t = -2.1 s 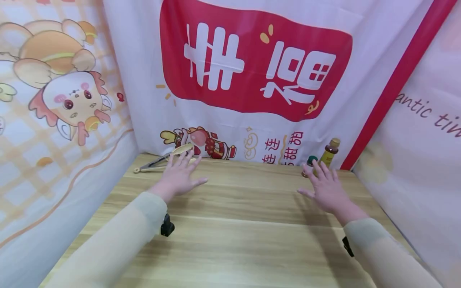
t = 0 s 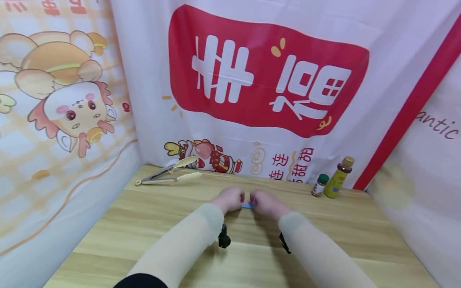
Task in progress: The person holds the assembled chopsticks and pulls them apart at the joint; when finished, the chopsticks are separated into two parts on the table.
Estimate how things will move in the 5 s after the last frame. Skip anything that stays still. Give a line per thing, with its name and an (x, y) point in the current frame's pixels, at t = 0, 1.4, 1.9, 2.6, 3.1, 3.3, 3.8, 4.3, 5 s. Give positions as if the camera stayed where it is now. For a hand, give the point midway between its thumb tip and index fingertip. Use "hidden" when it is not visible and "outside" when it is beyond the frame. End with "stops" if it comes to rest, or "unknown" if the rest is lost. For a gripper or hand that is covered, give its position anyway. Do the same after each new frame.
blue chopstick: (247, 206) (258, 209) (260, 202) (256, 210) (255, 212) (255, 212) (232, 217) (243, 234) (244, 236)
blue chopstick: (247, 206) (265, 209) stops
pink chopstick: (247, 203) (261, 201) stops
pink chopstick: (247, 204) (264, 204) stops
left hand: (238, 203) (248, 205) (250, 202) (245, 209) (243, 213) (242, 213) (228, 217) (233, 232) (233, 233)
right hand: (249, 204) (262, 209) (263, 202) (260, 210) (260, 213) (261, 213) (274, 214) (248, 223) (246, 227)

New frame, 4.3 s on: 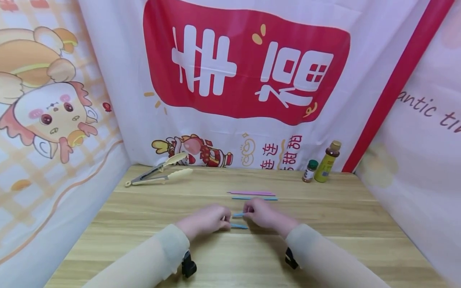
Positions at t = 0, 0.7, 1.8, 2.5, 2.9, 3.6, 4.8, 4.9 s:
blue chopstick: (254, 199) (254, 199) (255, 199) (255, 192) (252, 183) (215, 181) (269, 227) (269, 227)
left hand: (226, 225) (226, 226) (242, 199) (243, 192) (236, 184) (210, 183) (256, 225) (256, 226)
right hand: (241, 215) (238, 219) (258, 200) (259, 191) (256, 185) (286, 185) (267, 217) (267, 217)

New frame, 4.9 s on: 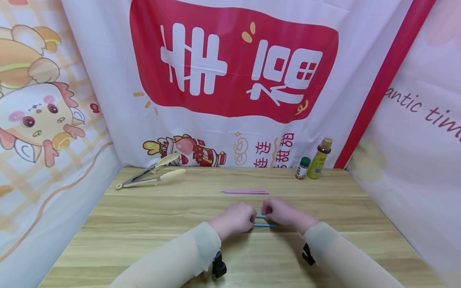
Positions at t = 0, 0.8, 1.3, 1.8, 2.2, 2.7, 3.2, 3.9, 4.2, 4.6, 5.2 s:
pink chopstick: (247, 191) (247, 191) (244, 191) (244, 191) (246, 185) (243, 185) (216, 187) (232, 213) stops
left hand: (250, 224) (235, 196) (229, 193) (231, 192) (234, 186) (228, 189) (210, 194) (221, 213) (220, 213) (220, 194) (224, 191)
right hand: (261, 216) (263, 198) (252, 195) (251, 197) (252, 187) (249, 186) (263, 188) (234, 205) (231, 208) (240, 194) (250, 194)

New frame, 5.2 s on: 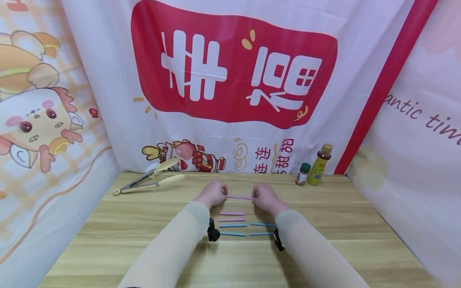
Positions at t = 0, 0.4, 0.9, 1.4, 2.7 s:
pink chopstick: (241, 198) (242, 196) (249, 185) (230, 187) hidden
left hand: (224, 197) (225, 195) (230, 186) (222, 188) unknown
right hand: (249, 200) (251, 196) (253, 183) (267, 184) unknown

